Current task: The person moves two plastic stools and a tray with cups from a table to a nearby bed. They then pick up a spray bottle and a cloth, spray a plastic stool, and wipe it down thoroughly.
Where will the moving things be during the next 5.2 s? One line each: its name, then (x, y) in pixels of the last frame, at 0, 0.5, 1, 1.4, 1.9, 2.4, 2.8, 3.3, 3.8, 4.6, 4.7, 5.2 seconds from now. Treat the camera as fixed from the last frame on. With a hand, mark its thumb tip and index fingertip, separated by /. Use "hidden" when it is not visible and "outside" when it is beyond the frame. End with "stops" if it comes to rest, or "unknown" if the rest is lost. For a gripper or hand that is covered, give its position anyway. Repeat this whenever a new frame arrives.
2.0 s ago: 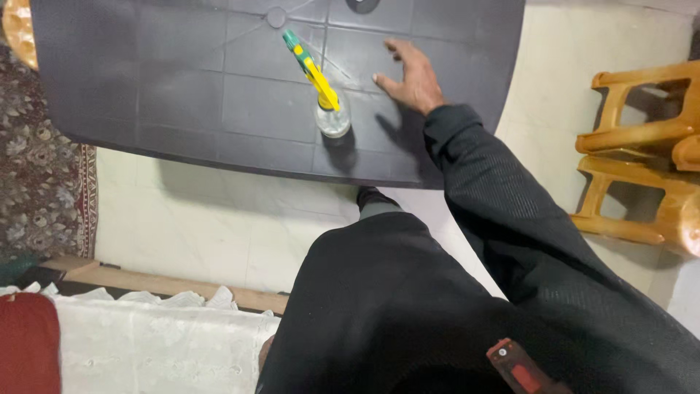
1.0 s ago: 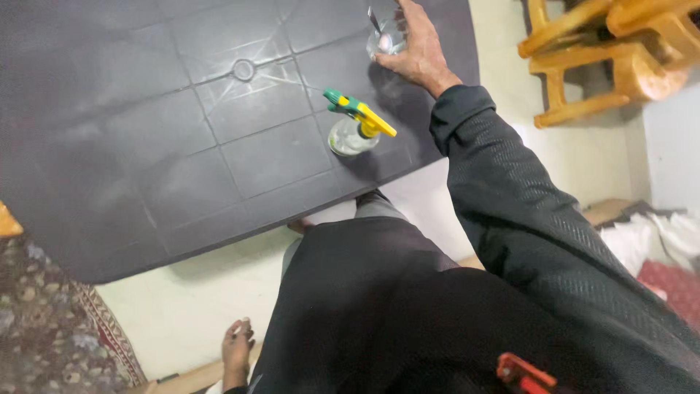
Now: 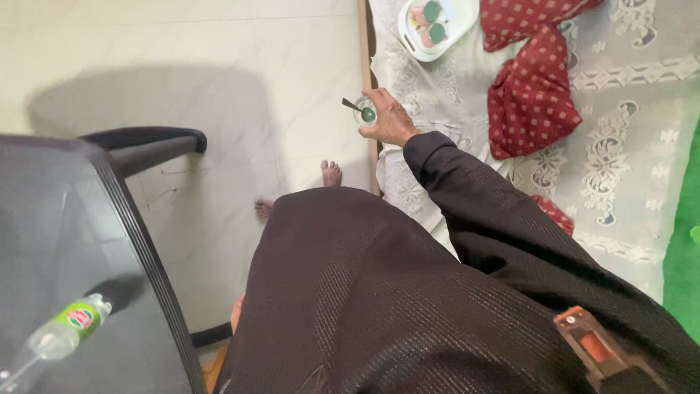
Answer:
clear glass with spoon: (366, 111) (427, 80) (459, 22) (467, 12) (467, 26) (466, 30) hidden hidden hidden hidden hidden hidden
spray bottle with yellow and green nozzle: (49, 343) (49, 343) (49, 343) (49, 343) (49, 343) (49, 343) (49, 343) (49, 343) (49, 343) (115, 243) (110, 248) (89, 365)
left hand: (239, 293)/(250, 279) (232, 234)/(224, 238) (259, 227)/(249, 230) (276, 232)/(264, 233) (274, 228)/(262, 229) (292, 216)/(281, 218) (317, 232)/(311, 241) (346, 319)/(349, 322) (353, 315)/(354, 315) outside outside (131, 389)/outside
right hand: (363, 130)/(365, 91) (416, 96)/(433, 65) (447, 33)/(472, 11) (456, 21)/outside (455, 29)/(483, 12) (452, 41)/(485, 18) (406, 52)/(415, 35) (247, 151)/(214, 139) (84, 365)/outside (63, 328)/(36, 323) (69, 326)/(47, 320) outside

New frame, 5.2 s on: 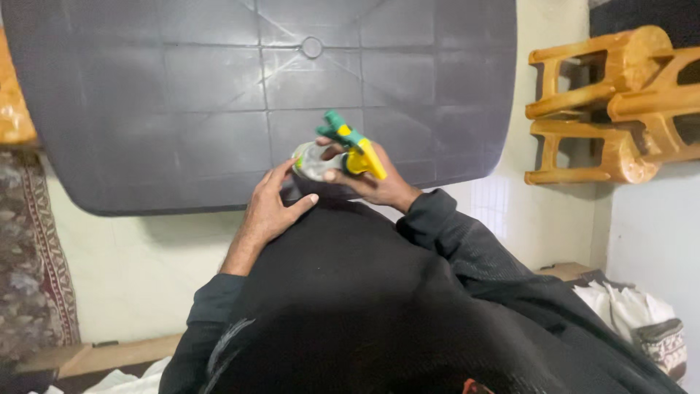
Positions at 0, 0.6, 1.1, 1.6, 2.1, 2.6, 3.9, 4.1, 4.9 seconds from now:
spray bottle with yellow and green nozzle: (334, 161) (543, 45) (570, 17) (611, 22) stops
orange plastic stool: (662, 101) (662, 101) (662, 101) (662, 101) (662, 101) (662, 101) (662, 101) (662, 101) outside
left hand: (313, 197)/(290, 158) (322, 206)/(304, 185) (328, 206)/(311, 188) (316, 207)/(302, 185) (298, 196)/(292, 170) (321, 188)/(318, 165) (561, 97)/(544, 81) (556, 146)/(529, 138) (612, 256)/(584, 257)
right hand: (325, 177)/(321, 139) (484, 56)/(496, 32) (500, 24)/(503, 18) (499, 77)/(548, 48) (424, 237)/(435, 224) (431, 278)/(438, 278) (668, 199)/(649, 200) outside outside

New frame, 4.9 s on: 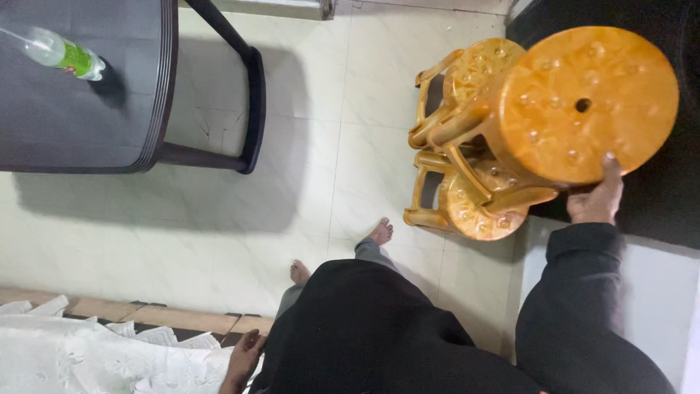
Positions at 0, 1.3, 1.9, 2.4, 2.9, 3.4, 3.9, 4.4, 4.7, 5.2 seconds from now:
orange plastic stool: (552, 123) (64, 334) outside outside outside outside outside (65, 3) stops
left hand: (269, 327)/(261, 322) (163, 381)/(189, 370) (144, 317)/(163, 319) (40, 288)/(62, 292) outside/(8, 240) outside outside outside outside (41, 132)/(58, 128)
right hand: (608, 157)/(604, 146) outside outside outside outside outside outside outside (93, 218)/(118, 214) (149, 262)/(166, 272)

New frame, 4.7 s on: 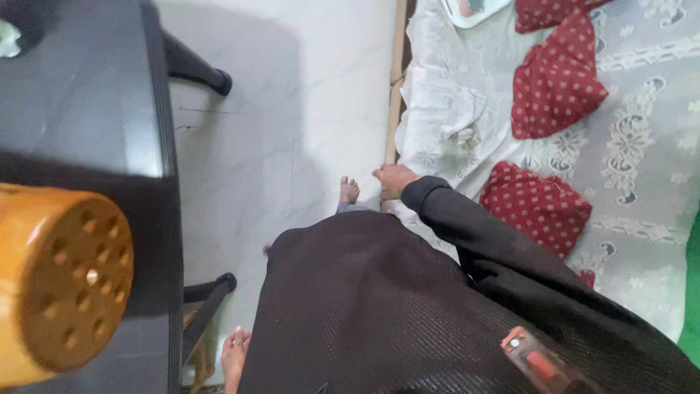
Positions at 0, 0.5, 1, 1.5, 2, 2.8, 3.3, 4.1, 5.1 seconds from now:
beige cloth: (465, 134) (465, 134) (465, 134) (465, 134) (469, 117) (381, 76) (301, 183) (306, 150) (218, 138)
left hand: (238, 316)/(241, 317) (275, 256)/(268, 249) (259, 185)/(251, 191) (290, 213)/(288, 219) (300, 205)/(290, 210) (373, 137)/(335, 118) (292, 200)/(288, 186) (296, 211)/(281, 209) (210, 206)/(185, 199)
right hand: (383, 197)/(377, 176) (428, 160)/(436, 151) (439, 164)/(445, 158) (455, 128)/(458, 119) (459, 129)/(465, 122) (410, 77)/(411, 67) (310, 173)/(266, 152) (256, 55)/(245, 74) (229, 81)/(155, 48)

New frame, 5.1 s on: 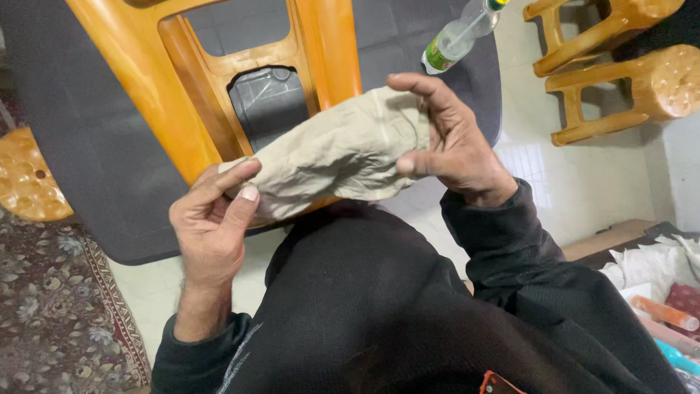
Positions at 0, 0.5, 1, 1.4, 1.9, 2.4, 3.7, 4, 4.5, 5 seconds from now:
spray bottle with yellow and green nozzle: (468, 28) (468, 28) (468, 28) (468, 28) (468, 28) (468, 28) (424, 134) (406, 134) (408, 143) (374, 168)
beige cloth: (331, 153) (304, 162) (305, 141) (339, 171) (435, 152) (500, 131) stops
left hand: (257, 188)/(253, 162) (228, 199)/(219, 185) (237, 151)/(235, 149) (305, 164)/(288, 135) (328, 201)/(308, 165) (370, 218)/(345, 191) (434, 209)/(415, 153) (424, 205)/(402, 156) (435, 208)/(411, 157) (400, 240)/(385, 185)
right hand: (392, 162)/(390, 83) (381, 151)/(382, 132) (349, 114)/(361, 100) (356, 196)/(376, 128) (433, 153)/(432, 143) (479, 65)/(529, 2) (403, 95)/(397, 8) (375, 76)/(369, 31) (379, 98)/(366, 49) (324, 123)/(315, 63)

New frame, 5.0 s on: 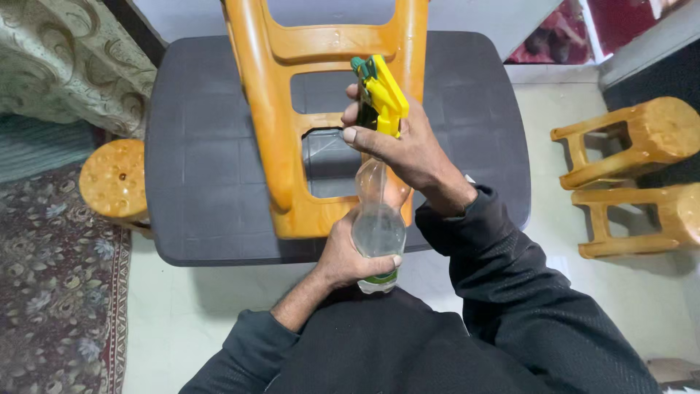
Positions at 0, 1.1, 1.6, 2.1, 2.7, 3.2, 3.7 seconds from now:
spray bottle with yellow and green nozzle: (382, 192) (378, 325) (434, 307) (539, 220) (523, 165) (519, 160) (522, 157)
beige cloth: (496, 210) (496, 210) (496, 210) (496, 210) (496, 210) (496, 210) (475, 219)
left hand: (396, 260)/(389, 215) (374, 370)/(390, 326) (420, 345)/(430, 311) (474, 264)/(464, 223) (396, 213)/(378, 193) (398, 212)/(382, 196) (392, 216)/(370, 193)
right hand: (351, 135)/(351, 100) (352, 311)/(358, 284) (430, 278)/(438, 258) (571, 195)/(581, 167) (544, 138)/(554, 131) (526, 149)/(547, 128) (466, 240)/(464, 220)

